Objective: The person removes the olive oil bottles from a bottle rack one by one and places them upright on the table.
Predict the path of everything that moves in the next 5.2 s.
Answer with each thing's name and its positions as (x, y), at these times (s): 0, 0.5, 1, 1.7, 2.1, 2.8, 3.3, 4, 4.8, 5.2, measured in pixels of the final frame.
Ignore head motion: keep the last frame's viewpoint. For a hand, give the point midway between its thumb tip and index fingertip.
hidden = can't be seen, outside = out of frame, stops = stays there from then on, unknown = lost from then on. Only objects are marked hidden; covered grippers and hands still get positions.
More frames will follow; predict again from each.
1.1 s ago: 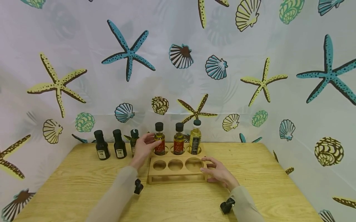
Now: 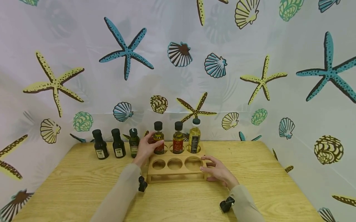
olive oil bottle with red label: (159, 141) (158, 136) (156, 133) (150, 138) (142, 142) (134, 147) (132, 152) (130, 153) stops
left hand: (153, 133) (153, 128) (151, 125) (145, 128) (138, 131) (130, 136) (127, 139) stops

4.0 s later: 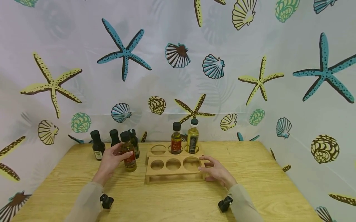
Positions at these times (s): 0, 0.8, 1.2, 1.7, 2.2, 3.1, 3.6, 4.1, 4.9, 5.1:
left hand: (125, 142) (124, 142) (124, 142) (122, 140) (119, 141) (135, 142) (143, 139) (151, 137) (160, 134) (163, 133)

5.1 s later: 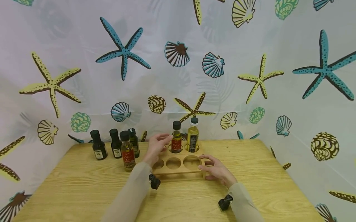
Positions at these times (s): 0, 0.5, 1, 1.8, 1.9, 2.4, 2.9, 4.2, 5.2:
olive oil bottle with red label: (176, 140) (176, 140) (176, 140) (177, 140) (177, 140) (176, 138) (170, 134) (159, 141) (144, 149)
left hand: (163, 132) (167, 130) (170, 131) (169, 131) (169, 131) (169, 129) (162, 123) (154, 130) (141, 136)

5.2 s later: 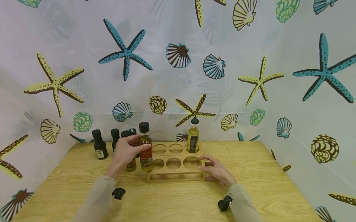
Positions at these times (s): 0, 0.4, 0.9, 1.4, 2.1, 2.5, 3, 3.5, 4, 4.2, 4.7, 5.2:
olive oil bottle with red label: (145, 149) (140, 151) (133, 153) (126, 155) (116, 155) (111, 154) stops
left hand: (142, 136) (136, 138) (130, 141) (123, 142) (115, 142) (109, 141) (107, 141) (107, 141) (106, 142) (107, 142) (107, 141) (105, 139)

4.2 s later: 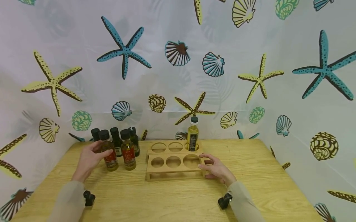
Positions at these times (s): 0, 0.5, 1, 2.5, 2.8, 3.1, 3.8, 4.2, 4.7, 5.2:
left hand: (106, 140) (106, 140) (104, 138) (126, 140) (134, 141) (142, 142) (150, 139) (153, 137) (162, 135) (166, 133)

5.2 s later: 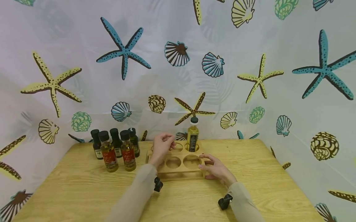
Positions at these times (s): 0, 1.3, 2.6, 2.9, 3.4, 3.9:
yellow olive oil bottle with black label: (192, 137) (192, 137) (192, 137) (190, 135) (185, 131) (178, 133)
left hand: (166, 134) (182, 127) (182, 128) (179, 125) (174, 121) (166, 121)

